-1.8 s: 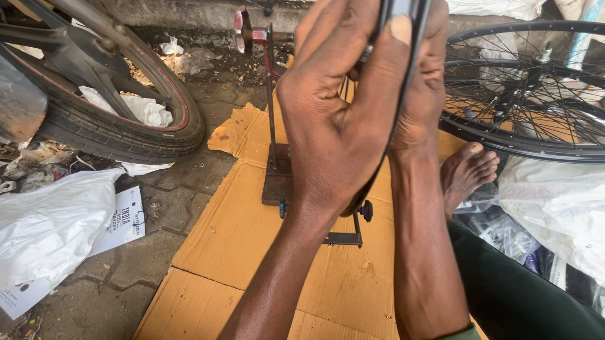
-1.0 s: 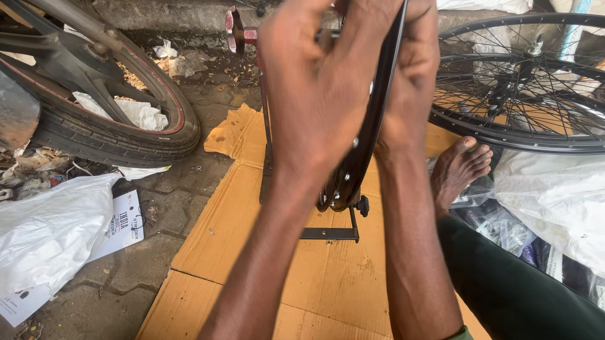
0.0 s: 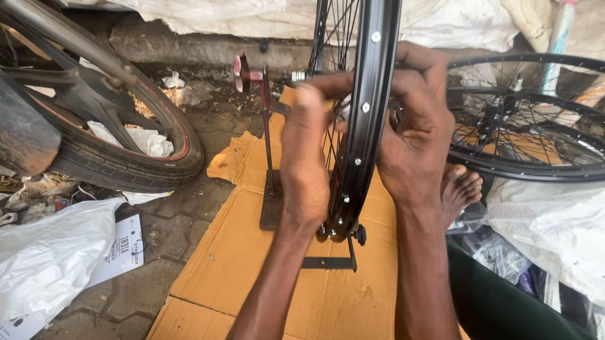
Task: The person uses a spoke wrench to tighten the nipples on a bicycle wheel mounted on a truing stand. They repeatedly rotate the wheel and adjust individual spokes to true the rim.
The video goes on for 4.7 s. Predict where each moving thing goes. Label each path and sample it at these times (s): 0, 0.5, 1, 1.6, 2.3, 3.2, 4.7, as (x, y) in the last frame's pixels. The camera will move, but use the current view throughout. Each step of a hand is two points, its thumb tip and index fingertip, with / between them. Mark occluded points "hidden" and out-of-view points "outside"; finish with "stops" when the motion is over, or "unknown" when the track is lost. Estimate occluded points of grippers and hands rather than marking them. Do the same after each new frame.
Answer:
black spoked bicycle wheel: (359, 94) (356, 93) (351, 90) (345, 107) (344, 92) (343, 137) (319, 163)
small round silver spoke wrench: (345, 107) hidden hidden hidden hidden hidden (350, 277)
left hand: (325, 104)/(350, 83) (332, 82)/(364, 116) (277, 219)/(244, 137) (335, 284)/(301, 196) (335, 204)/(334, 195) (342, 186)/(328, 156) (196, 214)/(240, 206)
right hand: (348, 119)/(362, 82) (350, 137)/(364, 134) (350, 152)/(361, 141) (347, 137)/(361, 130) (338, 147)/(342, 107) (346, 156)/(345, 138) (339, 294)/(342, 261)

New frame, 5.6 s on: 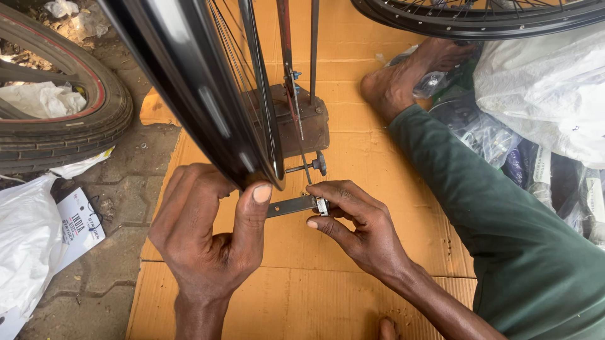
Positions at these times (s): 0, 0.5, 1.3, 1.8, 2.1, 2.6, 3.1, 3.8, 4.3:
black spoked bicycle wheel: (216, 80) (215, 86) (212, 92) (207, 90) (203, 87) (188, 79) (181, 75) (209, 1) outside
small round silver spoke wrench: (321, 206) (323, 207) (323, 205) (321, 204) (321, 204) (319, 205) (336, 180) (281, 107) hidden
left hand: (264, 180)/(244, 192) (267, 184)/(252, 183) (273, 190)/(265, 191) (265, 197)/(252, 187) (272, 191)/(265, 182) (265, 189)/(263, 181) (268, 195)/(259, 176) (260, 171)/(246, 150) outside
right hand: (313, 226)/(309, 189) (314, 227)/(310, 190) (314, 227)/(309, 188) (313, 224)/(308, 187) (313, 225)/(307, 187) (312, 228)/(313, 186) (331, 206)/(336, 166) (287, 138)/(278, 83) outside

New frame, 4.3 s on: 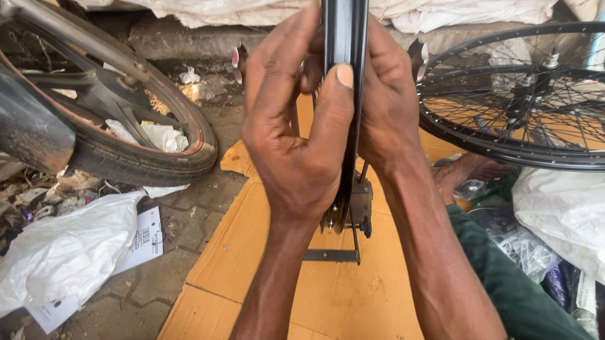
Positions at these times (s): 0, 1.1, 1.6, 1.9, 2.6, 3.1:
black spoked bicycle wheel: (344, 66) (344, 89) (347, 79) (349, 77) (348, 92) (353, 106)
left hand: (336, 83)/(311, 32) (328, 180)/(318, 147) (340, 104)/(323, 59) (345, 97)/(330, 57) (348, 56)/(352, 96) (348, 194)/(335, 159)
right hand: (344, 55)/(324, 43) (361, 73)/(374, 64) (360, 68)/(335, 65) (344, 85)/(358, 56) (339, 110)/(356, 101) (357, 96)/(384, 70)

